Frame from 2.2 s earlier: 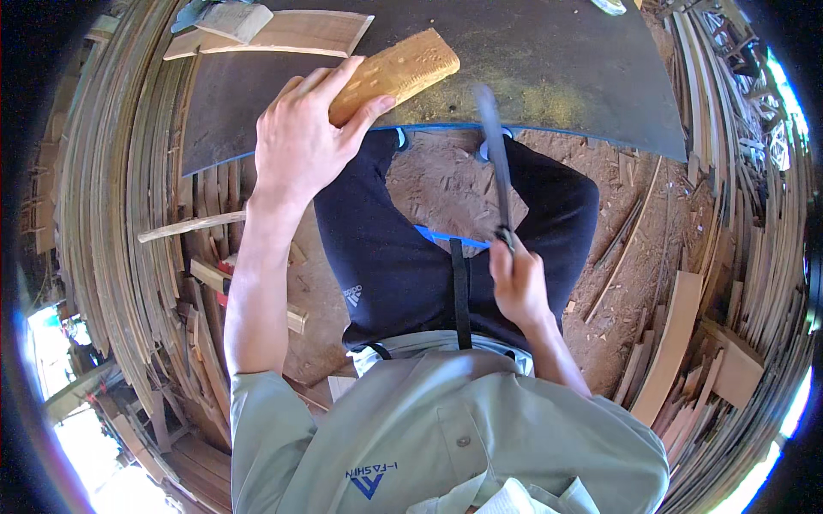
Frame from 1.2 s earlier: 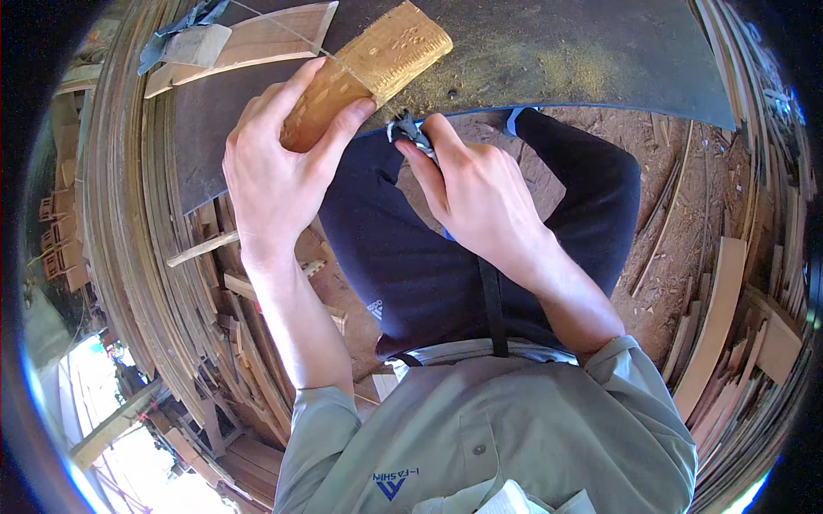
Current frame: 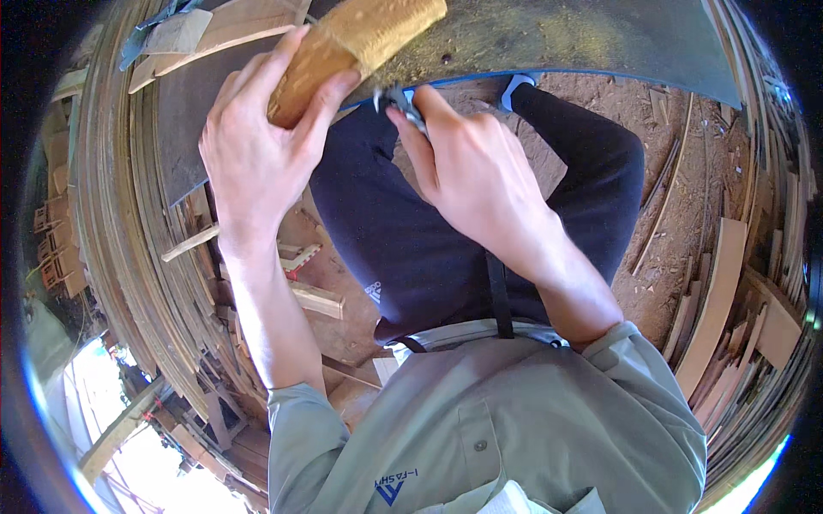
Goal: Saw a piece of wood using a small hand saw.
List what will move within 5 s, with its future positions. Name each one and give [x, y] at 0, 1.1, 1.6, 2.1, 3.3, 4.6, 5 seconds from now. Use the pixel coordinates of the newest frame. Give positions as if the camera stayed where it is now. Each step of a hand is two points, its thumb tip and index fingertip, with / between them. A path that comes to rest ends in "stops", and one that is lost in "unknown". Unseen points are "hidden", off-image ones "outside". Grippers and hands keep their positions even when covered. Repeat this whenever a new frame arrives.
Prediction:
yellowish wood block: [347, 45] [365, 16] [366, 16] [364, 20] [458, 9] [493, 7] [492, 6]
small hand saw: [366, 77] [541, 139] [384, 47] [386, 53] [507, 63] [492, 43] [520, 117]
left hand: [339, 78]/[299, 34] [363, 45]/[322, 1] [356, 47]/[317, 4] [353, 48]/[315, 7] [453, 46]/outside [469, 35]/outside [467, 33]/outside
right hand: [403, 130]/[432, 132] [520, 193]/[529, 186] [404, 101]/[444, 109] [406, 109]/[444, 119] [531, 116]/[509, 179] [502, 108]/[531, 114] [520, 174]/[535, 174]

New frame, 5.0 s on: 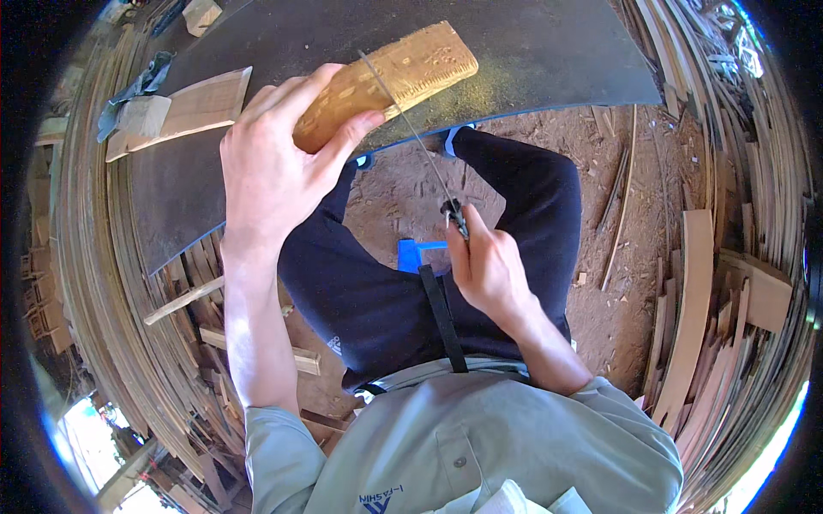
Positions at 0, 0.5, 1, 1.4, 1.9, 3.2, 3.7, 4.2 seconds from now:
small hand saw: [435, 172] [447, 170] [431, 129] [392, 98] [387, 96] [385, 103] [478, 206] [382, 100]
right hand: [439, 224]/[456, 221] [450, 225]/[467, 223] [443, 197]/[462, 198] [402, 152]/[436, 160] [403, 156]/[434, 164] [405, 168]/[434, 172] [482, 255]/[495, 254] [397, 153]/[432, 164]

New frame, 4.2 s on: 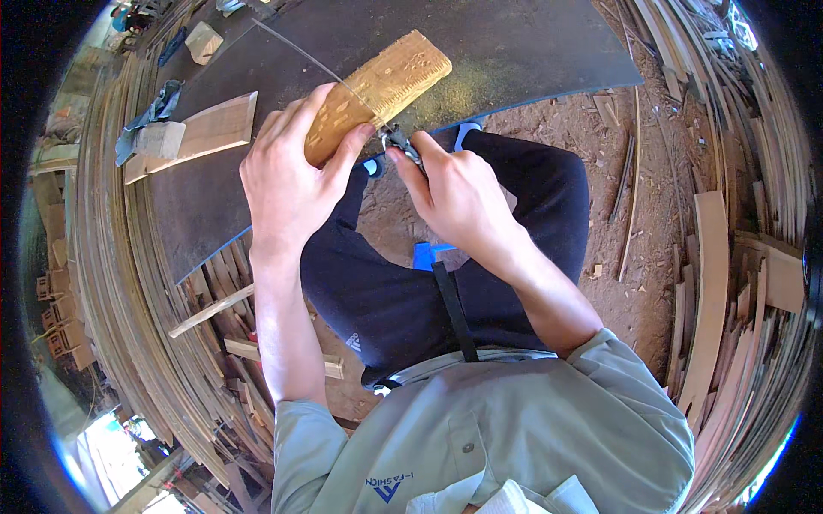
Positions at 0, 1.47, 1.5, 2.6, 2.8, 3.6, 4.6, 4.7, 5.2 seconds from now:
left hand: [366, 127]/[328, 89] [364, 126]/[326, 90] [363, 126]/[326, 90] [360, 124]/[327, 94] [351, 125]/[323, 95] [354, 130]/[322, 97] [348, 131]/[319, 96] [348, 132]/[316, 97] [356, 133]/[323, 93]

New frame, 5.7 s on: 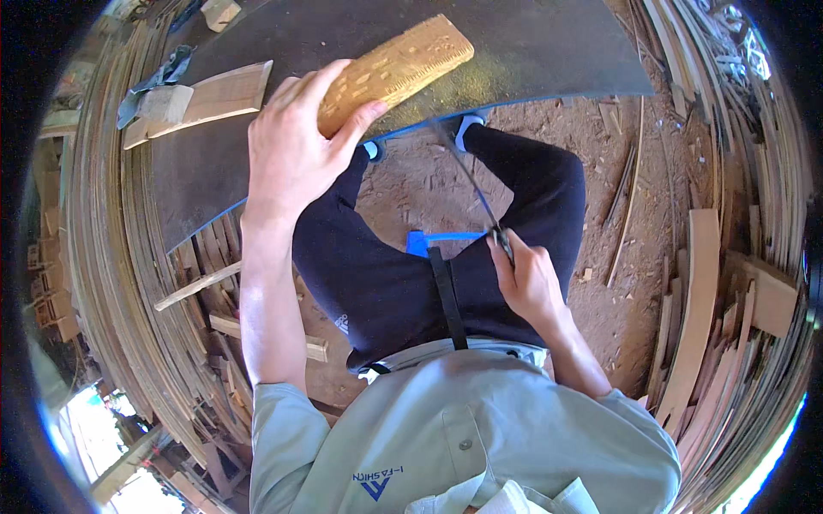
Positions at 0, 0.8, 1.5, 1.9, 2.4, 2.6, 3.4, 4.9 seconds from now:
small hand saw: [484, 203] [388, 102] [374, 100] [375, 99] [373, 99] [371, 97] [484, 214] [374, 95]
right hand: [488, 248]/[498, 249] [399, 146]/[432, 156] [395, 144]/[425, 154] [397, 146]/[427, 152] [390, 142]/[421, 150] [391, 145]/[419, 149] [488, 263]/[500, 263] [393, 143]/[422, 146]

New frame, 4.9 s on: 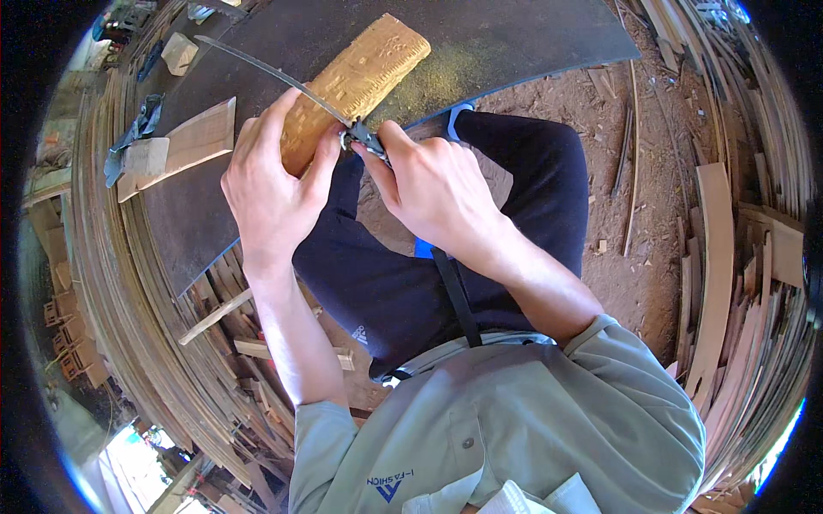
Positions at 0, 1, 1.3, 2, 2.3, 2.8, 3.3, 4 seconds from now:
small hand saw: [337, 114] [346, 113] [458, 191] [352, 103] [344, 110] [339, 109] [343, 120] [345, 119]
right hand: [366, 161]/[398, 156] [374, 162]/[403, 159] [474, 232]/[488, 231] [373, 153]/[409, 155] [367, 156]/[405, 157] [367, 151]/[406, 151] [365, 158]/[404, 161] [373, 164]/[404, 167]

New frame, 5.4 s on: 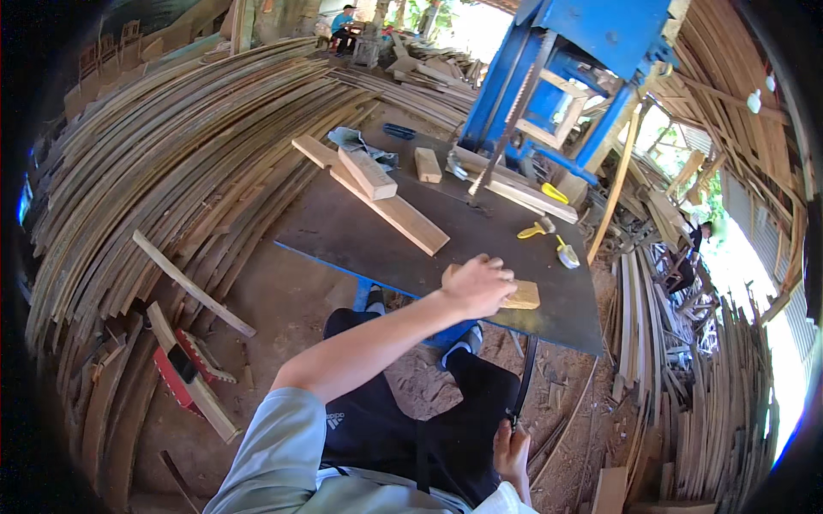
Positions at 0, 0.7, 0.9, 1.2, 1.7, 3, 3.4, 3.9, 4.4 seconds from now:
small hand saw: [522, 392] [514, 380] [506, 373] [506, 367] [529, 378] [534, 343] [538, 343] [546, 357] [531, 381]
left hand: [501, 299]/[500, 292] [505, 307]/[503, 301] [501, 310]/[493, 308] [489, 308]/[480, 306] [487, 301]/[490, 290] [498, 300]/[499, 286] [500, 299]/[496, 291] stops
right hand: [505, 422]/[500, 437] [501, 402]/[493, 422] [493, 396]/[488, 412] [493, 388]/[490, 406] [514, 395]/[511, 413] [511, 366]/[510, 378] [514, 366]/[512, 380] [523, 379]/[520, 393] [521, 415]/[508, 422]

